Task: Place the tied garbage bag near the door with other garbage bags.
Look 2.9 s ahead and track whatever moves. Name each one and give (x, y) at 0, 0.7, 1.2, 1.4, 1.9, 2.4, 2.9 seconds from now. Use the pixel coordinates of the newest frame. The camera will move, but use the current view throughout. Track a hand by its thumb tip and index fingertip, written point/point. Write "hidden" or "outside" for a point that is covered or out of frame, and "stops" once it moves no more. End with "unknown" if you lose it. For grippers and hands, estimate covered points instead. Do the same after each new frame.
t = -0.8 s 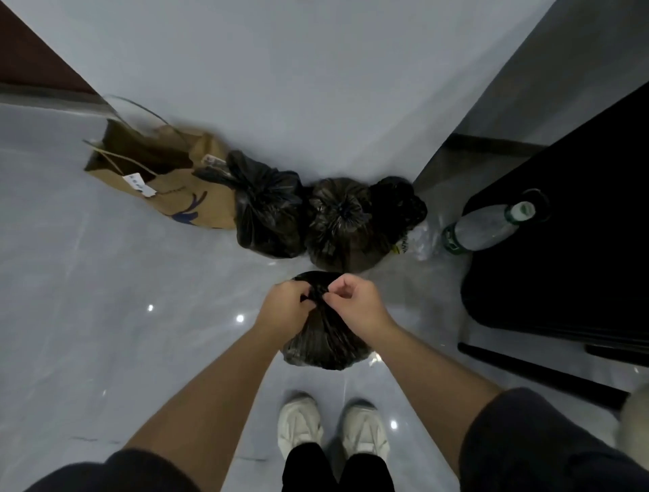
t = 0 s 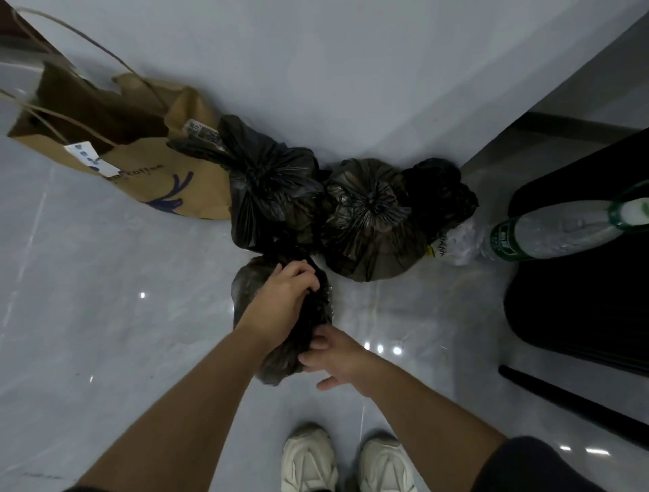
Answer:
tied black garbage bag: (282, 320) (278, 319) (289, 315) (288, 313) (298, 303) (286, 298) (286, 299)
left hand: (298, 290)/(312, 290) (286, 291)/(297, 289) (277, 290)/(284, 270) (259, 301)/(233, 278) (272, 304)/(267, 274) (284, 280)/(274, 305) (282, 320)/(277, 303)
right hand: (301, 356)/(307, 332) (301, 299)/(299, 298) (303, 315)/(306, 316) (304, 321)/(306, 320) (298, 333)/(300, 332) (327, 297)/(346, 278) (323, 307)/(324, 302)

